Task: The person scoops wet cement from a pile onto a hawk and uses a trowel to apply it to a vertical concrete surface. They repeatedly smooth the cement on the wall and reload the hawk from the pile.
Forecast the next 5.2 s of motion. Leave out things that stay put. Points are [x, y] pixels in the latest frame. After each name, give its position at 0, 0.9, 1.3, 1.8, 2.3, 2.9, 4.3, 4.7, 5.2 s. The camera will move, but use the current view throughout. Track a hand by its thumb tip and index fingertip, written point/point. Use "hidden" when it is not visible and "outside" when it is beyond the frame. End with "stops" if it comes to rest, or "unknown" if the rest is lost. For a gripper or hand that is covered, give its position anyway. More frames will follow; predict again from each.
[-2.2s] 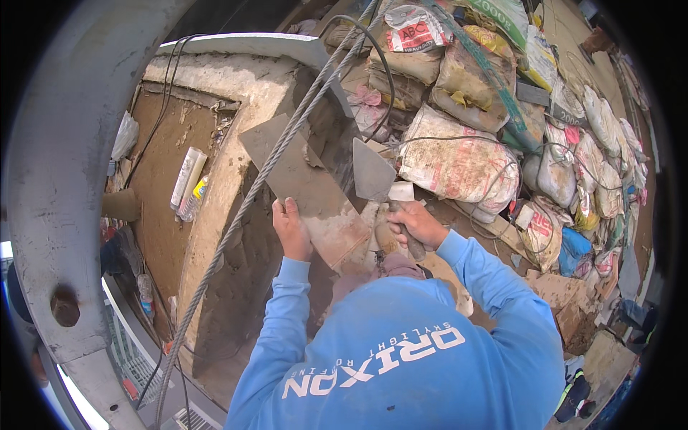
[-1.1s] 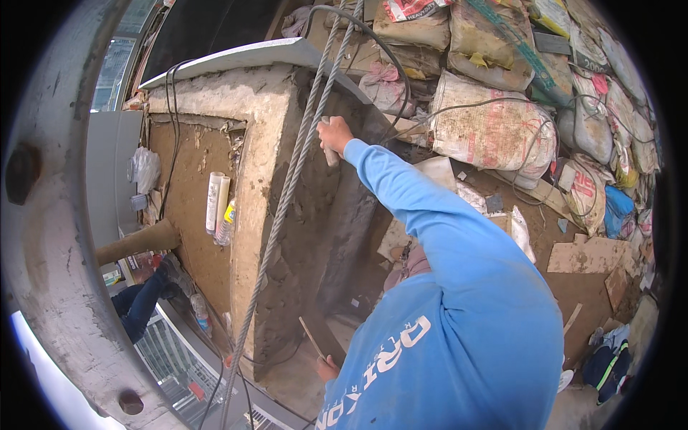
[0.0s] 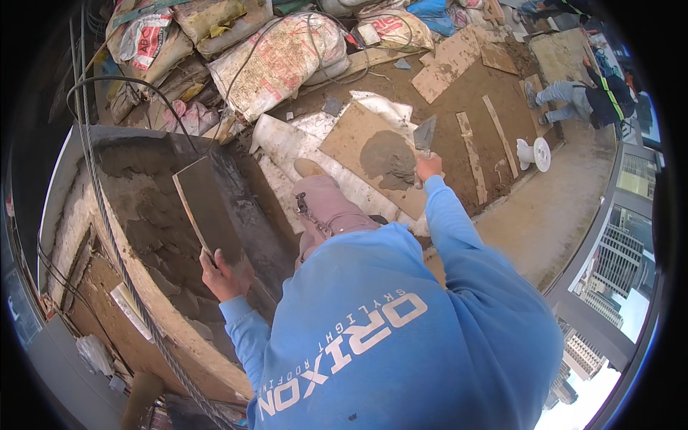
rectangular hawk board: [210, 215] [346, 152] [338, 174] [369, 159] [420, 143] [467, 187] [437, 205] [277, 230] [174, 187]
pointed metal trowel: [425, 138] [424, 197] [414, 187] [416, 182] [429, 160] [501, 146] [496, 148] [476, 75] [281, 196]
left hand: [216, 253]/[206, 246] [327, 152]/[339, 144] [331, 172]/[334, 170] [365, 166]/[362, 164] [414, 154]/[414, 152] [449, 158]/[456, 149] [380, 214]/[401, 174] [228, 269]/[243, 220] [183, 221]/[172, 194]
right hand: [417, 157]/[420, 158] [421, 210]/[425, 211] [410, 196]/[413, 198] [412, 192]/[411, 194] [421, 191]/[431, 183] [511, 175]/[516, 166] [537, 162]/[515, 170] [521, 151]/[498, 125] [341, 227]/[339, 244]

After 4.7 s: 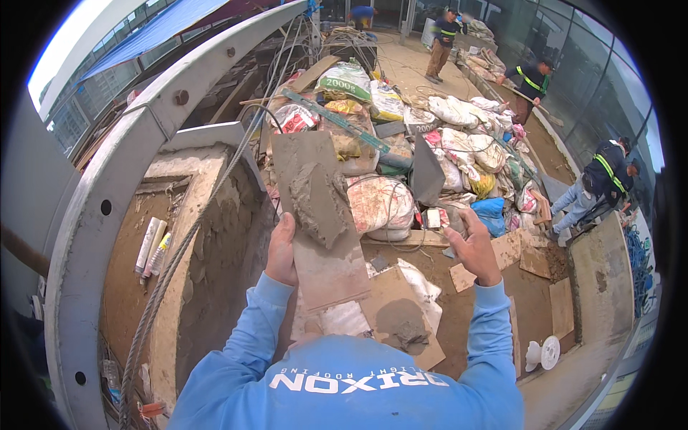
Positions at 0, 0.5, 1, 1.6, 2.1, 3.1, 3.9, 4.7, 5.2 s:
rectangular hawk board: [319, 218] [282, 187] [279, 170] [295, 245] [240, 303] [239, 315] [236, 275] [281, 202] [268, 213]
pointed metal trowel: [431, 185] [330, 210] [305, 182] [323, 164] [258, 179] [238, 182] [258, 210] [313, 213] [289, 206]
left hand: [288, 213]/[310, 205] [274, 201]/[275, 192] [297, 192]/[287, 185] [277, 256]/[292, 245] [221, 323]/[229, 304] [219, 334]/[226, 317] [216, 286]/[230, 275] [274, 211]/[280, 206] [279, 222]/[275, 223]
right hand: [454, 226]/[449, 221] [346, 238]/[338, 257] [324, 197]/[318, 218] [335, 185]/[335, 197] [264, 203]/[269, 204] [247, 201]/[250, 197] [276, 228]/[278, 227] [329, 238]/[330, 239] [308, 226]/[311, 230]

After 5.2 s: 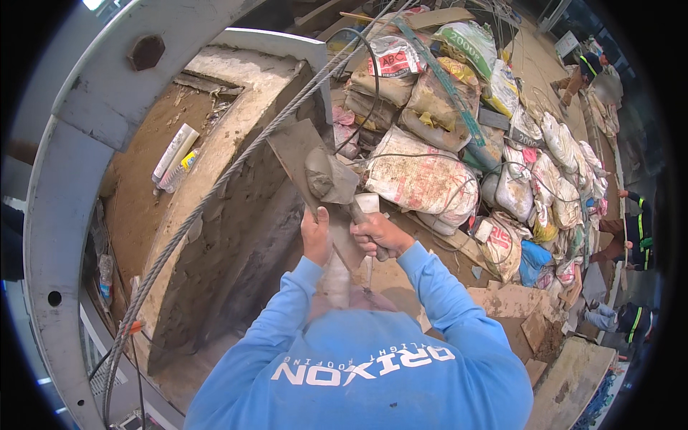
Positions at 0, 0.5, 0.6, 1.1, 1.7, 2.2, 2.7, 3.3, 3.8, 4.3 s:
rectangular hawk board: [315, 185] [273, 216] [268, 220] [221, 278] [206, 288] [205, 286] [248, 235] [304, 180] [318, 187] [340, 168]
pointed metal trowel: [344, 190] [308, 199] [306, 201] [288, 142] [280, 146] [238, 168] [305, 207] [353, 217] [357, 205] [385, 150]
left hand: [323, 207]/[320, 197] [269, 228]/[275, 220] [257, 232]/[266, 222] [204, 296]/[215, 281] [187, 307]/[198, 289] [183, 299]/[196, 282] [225, 240]/[239, 228] [305, 196]/[300, 185] [328, 203]/[318, 196] [339, 207]/[331, 199]
right hand: [354, 228]/[356, 233] [328, 232]/[325, 240] [325, 235]/[323, 244] [287, 168]/[289, 175] [275, 178]/[282, 182] [250, 200]/[260, 193] [320, 241]/[322, 252] [349, 252]/[355, 261] [356, 236]/[360, 245] [372, 191]/[370, 193]

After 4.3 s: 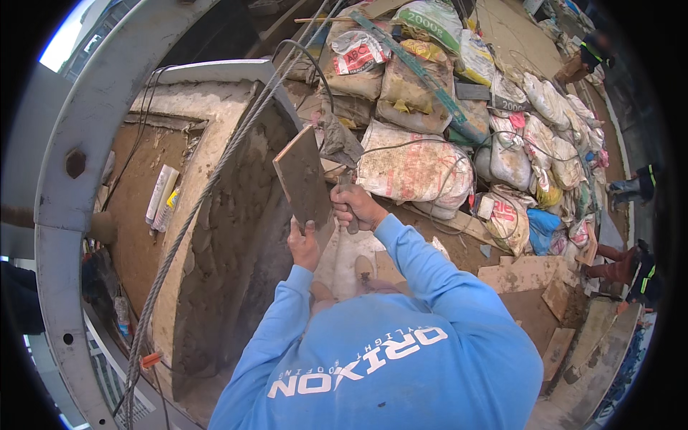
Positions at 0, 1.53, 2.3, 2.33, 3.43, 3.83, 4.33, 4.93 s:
rectangular hawk board: [304, 181] [267, 265] [354, 250] [355, 249] [337, 191] [337, 200] [346, 216] [303, 192]
pointed metal trowel: [342, 154] [278, 200] [374, 225] [376, 223] [409, 239] [427, 223] [400, 147] [385, 212]
left hand: [310, 219]/[303, 211] [244, 274]/[256, 262] [313, 228]/[343, 225] [315, 226]/[345, 224] [306, 194]/[333, 180] [294, 186]/[327, 176] [305, 223]/[335, 204] [259, 182]/[292, 169]
right hand: [336, 197]/[336, 200] [299, 232]/[307, 230] [436, 235]/[440, 234] [440, 235]/[444, 234] [423, 292]/[422, 281] [443, 280]/[452, 259] [430, 189]/[438, 162] [414, 243]/[416, 220]

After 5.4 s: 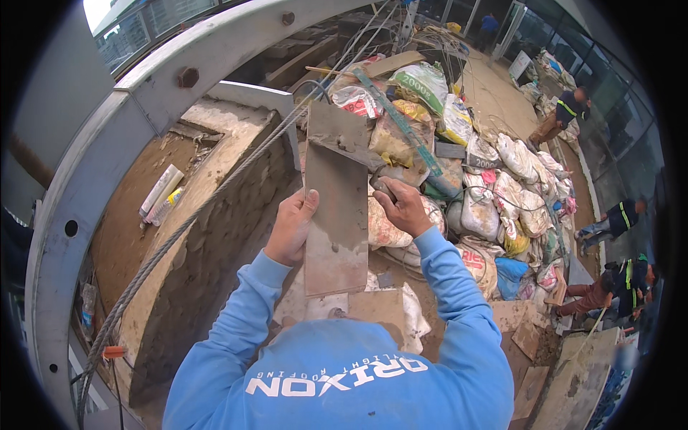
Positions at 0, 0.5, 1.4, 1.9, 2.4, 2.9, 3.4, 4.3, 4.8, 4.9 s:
rectangular hawk board: [337, 200] [307, 189] [323, 209] [332, 208] [380, 240] [324, 191] [311, 173] [305, 182] [305, 202] [291, 218]
pointed metal trowel: [353, 154] [374, 209] [360, 136] [421, 169] [407, 196] [458, 193] [368, 246] [355, 219] [347, 191] [357, 176]
left hand: [312, 190]/[330, 190] [275, 176]/[296, 173] [283, 192]/[309, 192] [293, 188]/[319, 185] [342, 206]/[369, 207] [293, 188]/[311, 180] [302, 193]/[307, 178] [323, 239]/[318, 226] [293, 256]/[285, 236] [276, 264]/[269, 244]
right hand: [376, 196]/[381, 180] [395, 237]/[398, 217] [421, 158]/[416, 175] [448, 216]/[445, 210] [409, 225]/[411, 213] [466, 253]/[475, 233] [383, 280]/[360, 292] [361, 256]/[336, 279] [350, 224]/[320, 252] [357, 213]/[326, 239]

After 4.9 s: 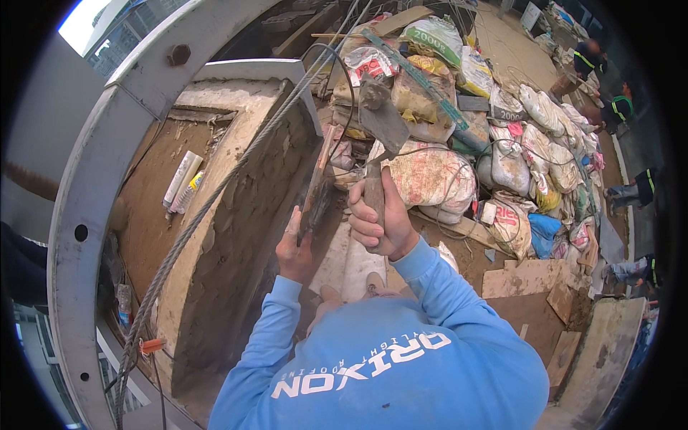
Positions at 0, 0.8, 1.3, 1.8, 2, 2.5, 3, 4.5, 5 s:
rectangular hawk board: [318, 183] [258, 393] [290, 394] [252, 291] [285, 249] [374, 257] [380, 276] [439, 285] [450, 268]
pointed metal trowel: [383, 129] [299, 145] [264, 145] [365, 199] [443, 245] [428, 342] [415, 336] [466, 312] [484, 273]
left hand: [308, 232]/[298, 212] [259, 411]/[250, 414] [283, 409]/[280, 413] [244, 299]/[244, 301] [267, 258]/[269, 259] [358, 250]/[363, 249] [371, 264]/[378, 266] [431, 288]/[432, 282] [434, 258]/[445, 252]
right hand: [387, 168]/[357, 199] [296, 169]/[299, 178] [265, 164]/[272, 169] [370, 230]/[379, 222] [432, 282]/[443, 278] [419, 357]/[424, 357] [406, 349]/[407, 349] [450, 337]/[453, 334] [448, 337]/[466, 320]

